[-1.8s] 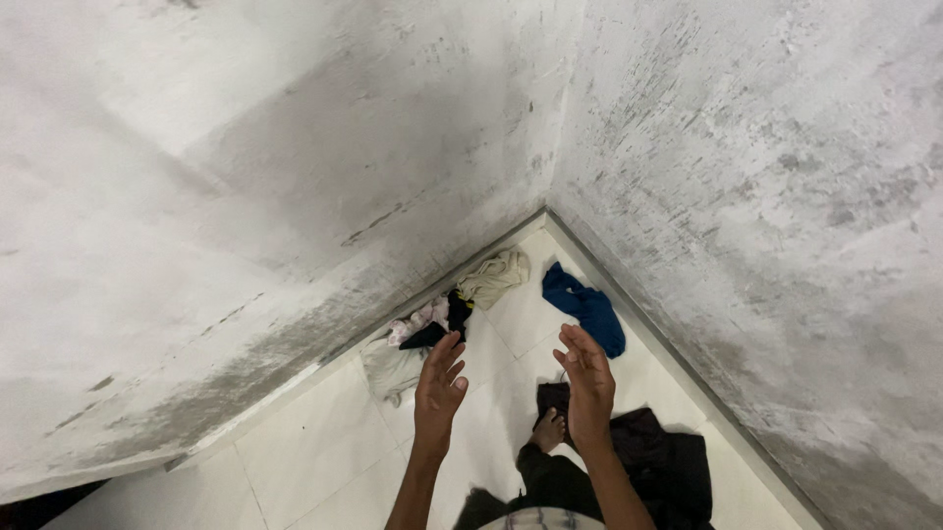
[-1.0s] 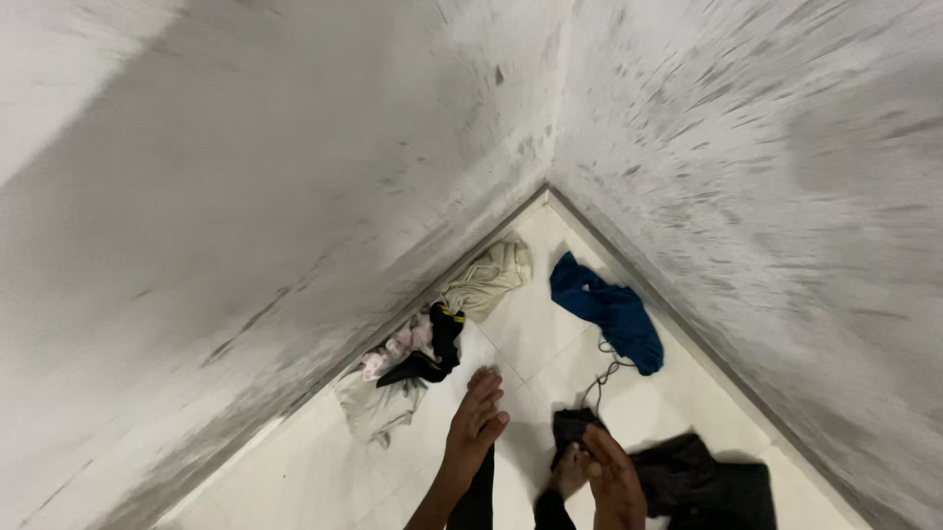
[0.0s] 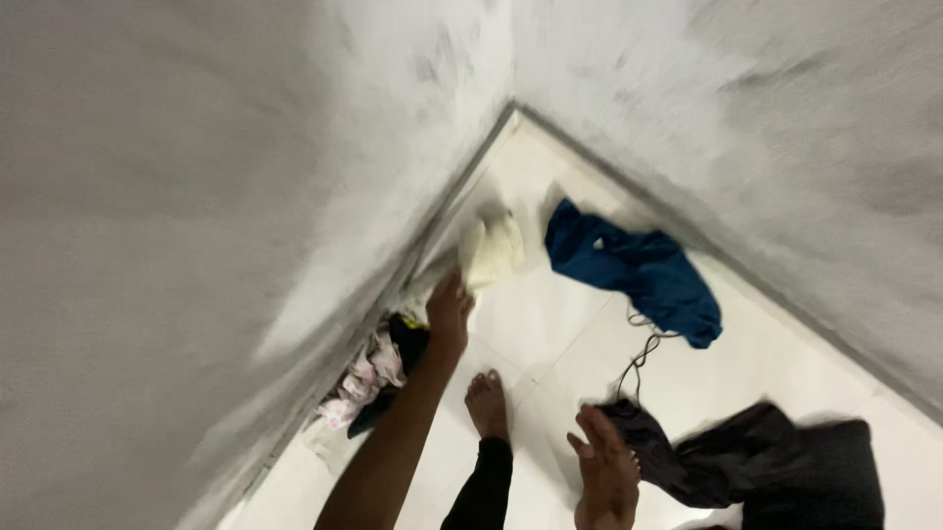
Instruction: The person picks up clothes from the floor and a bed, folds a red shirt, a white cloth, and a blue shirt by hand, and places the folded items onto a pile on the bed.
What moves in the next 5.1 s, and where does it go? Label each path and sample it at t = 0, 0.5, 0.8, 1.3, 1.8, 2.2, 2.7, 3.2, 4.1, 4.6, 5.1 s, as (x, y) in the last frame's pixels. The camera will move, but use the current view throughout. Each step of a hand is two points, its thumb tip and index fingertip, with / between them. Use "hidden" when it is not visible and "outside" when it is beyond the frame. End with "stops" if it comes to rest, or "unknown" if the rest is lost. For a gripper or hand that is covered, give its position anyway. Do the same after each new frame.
cream white cloth: (483, 253) (568, 449) outside outside hidden outside outside outside outside outside outside
left hand: (457, 275)/(460, 267) outside unknown
right hand: (597, 454)/(599, 422) outside outside unknown

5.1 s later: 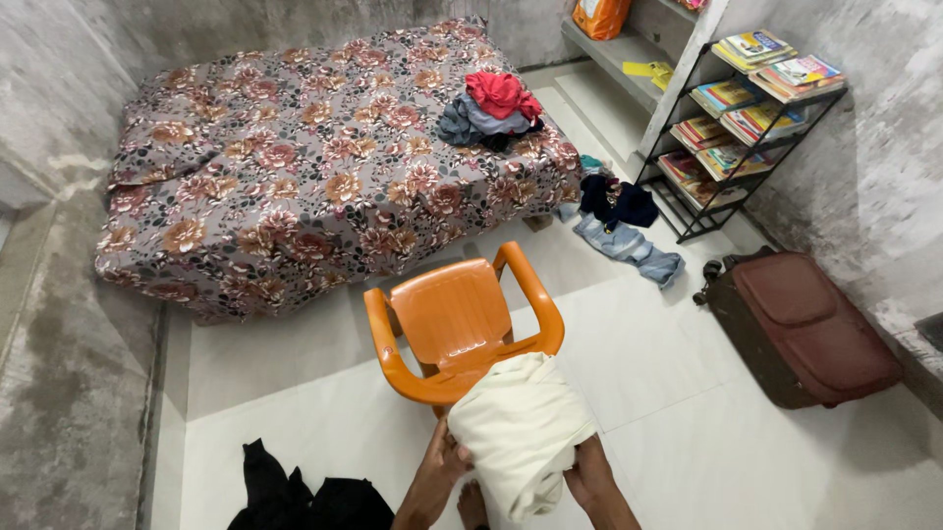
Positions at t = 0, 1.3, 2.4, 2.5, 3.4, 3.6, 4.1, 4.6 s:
cream white cloth: (520, 431) (640, 312) (756, 240) (753, 224) (695, 91) (708, 82) (747, 79) (714, 55)
left hand: (465, 442)/(463, 408) (566, 348)/(548, 335) (674, 284)/(647, 274) (675, 274)/(647, 261) (637, 178)/(618, 186) (649, 170)/(625, 180) (677, 162)/(647, 175) (655, 140)/(630, 157)
right hand: (573, 419)/(556, 406) (637, 361)/(621, 351) (719, 312)/(695, 326) (713, 301)/(696, 314) (663, 200)/(649, 210) (670, 189)/(654, 203) (698, 161)/(675, 178) (674, 149)/(654, 167)

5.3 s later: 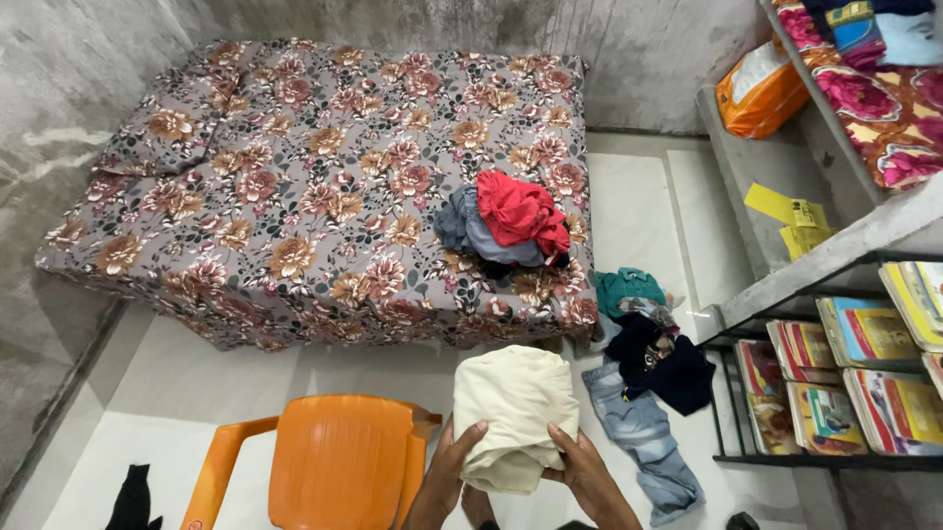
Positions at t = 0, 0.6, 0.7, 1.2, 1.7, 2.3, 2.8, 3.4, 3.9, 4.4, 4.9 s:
cream white cloth: (514, 415) (521, 340) (522, 321) (543, 282) (530, 228) (503, 139) (503, 139) (503, 139) (503, 139) (503, 139) hidden
left hand: (482, 424)/(482, 404) (497, 333)/(490, 323) (502, 315)/(493, 306) (529, 268)/(521, 269) (508, 208)/(510, 216) (486, 172)/(489, 182) (513, 190)/(515, 199) (514, 234)/(505, 231) (485, 328)/(471, 321) (464, 507)/(443, 491) outside
right hand: (554, 425)/(544, 419) (558, 338)/(543, 339) (560, 316)/(545, 320) (578, 275)/(563, 284) (564, 215)/(552, 224) (536, 187)/(532, 192) (550, 182)/(541, 187) (542, 222)/(529, 225) (507, 295)/(490, 296) (490, 432)/(473, 433) outside

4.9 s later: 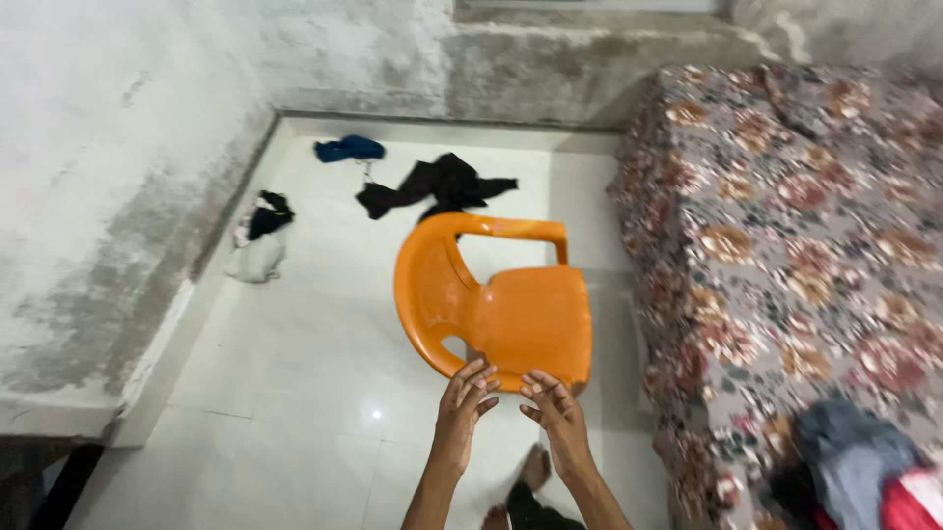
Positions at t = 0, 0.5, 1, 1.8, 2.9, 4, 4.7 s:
left hand: (478, 381)/(481, 363) (418, 338)/(414, 322) (338, 322)/(338, 310) (200, 304)/(210, 297) (178, 180)/(181, 179) (123, 114)/(135, 115) (150, 55)/(157, 60)
right hand: (537, 388)/(532, 376) (478, 329)/(472, 318) (405, 315)/(403, 305) (278, 291)/(282, 287) (251, 178)/(256, 180) (195, 121)/(202, 123) (208, 52)/(211, 57)

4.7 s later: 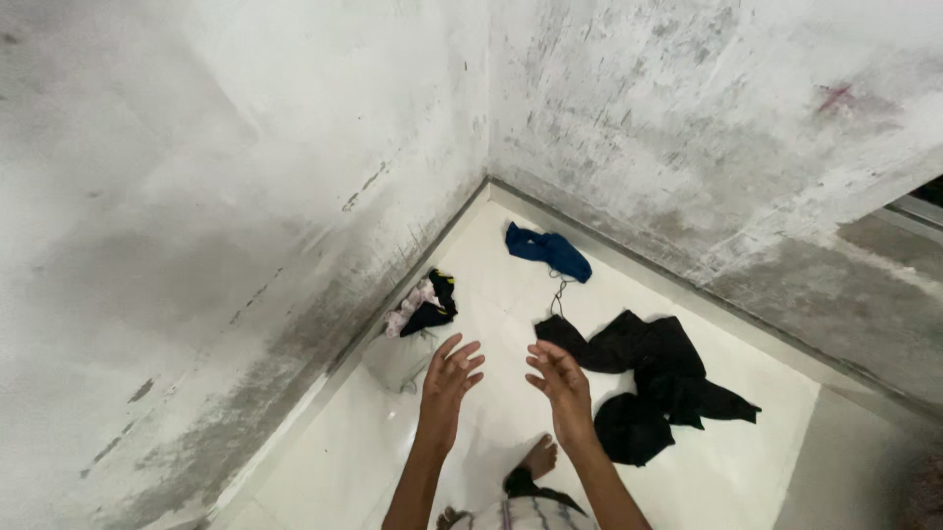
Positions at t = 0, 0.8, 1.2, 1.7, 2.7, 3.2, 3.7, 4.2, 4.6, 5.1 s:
dark blue shirt: (548, 250) (548, 250) (548, 250) (548, 250) (547, 253) (549, 248) (575, 260) (617, 279) (642, 394) (593, 402)
left hand: (464, 367)/(461, 342) (515, 231)/(511, 224) (514, 148)/(511, 144) (525, 157)/(517, 153) (532, 263)/(524, 263) (532, 250)/(524, 252) unknown
right hand: (544, 360)/(538, 347) (586, 256)/(582, 254) (579, 186)/(577, 187) (582, 195)/(578, 200) (573, 286)/(574, 276) (559, 262)/(559, 264) unknown

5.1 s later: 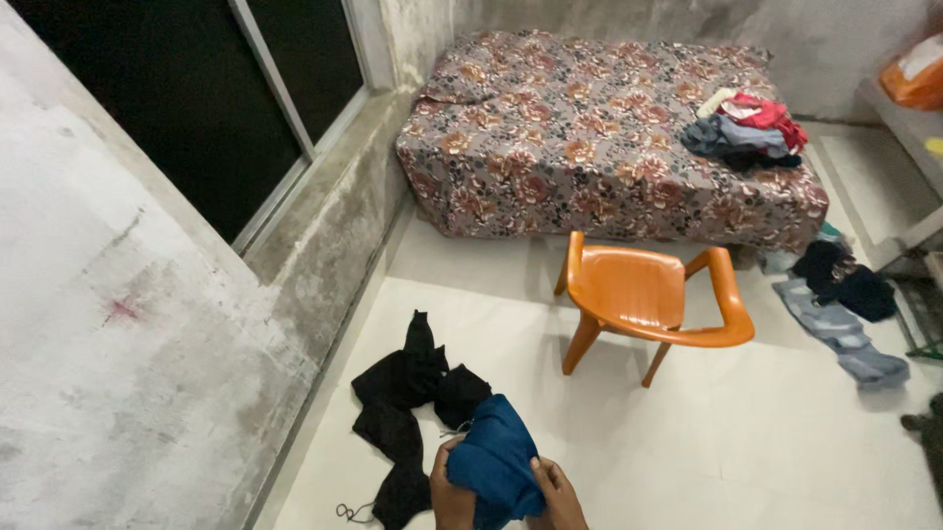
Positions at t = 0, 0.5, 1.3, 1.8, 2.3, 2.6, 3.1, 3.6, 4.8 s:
dark blue shirt: (495, 461) (545, 493) outside outside (823, 504) (831, 441) (823, 402) (893, 368) (892, 252)
left hand: (479, 455)/(469, 438) (534, 498)/(525, 469) outside/(662, 512) outside/(711, 517) (811, 525)/(795, 466) (836, 444)/(785, 392) (820, 398)/(796, 378) (883, 367)/(860, 351) (878, 243)/(861, 242)
right hand: (537, 457)/(526, 459) (591, 493)/(573, 483) outside/(712, 524) outside (872, 528)/(847, 503) (883, 464)/(863, 441) (865, 415)/(837, 402) outside/(906, 367) outside/(917, 253)

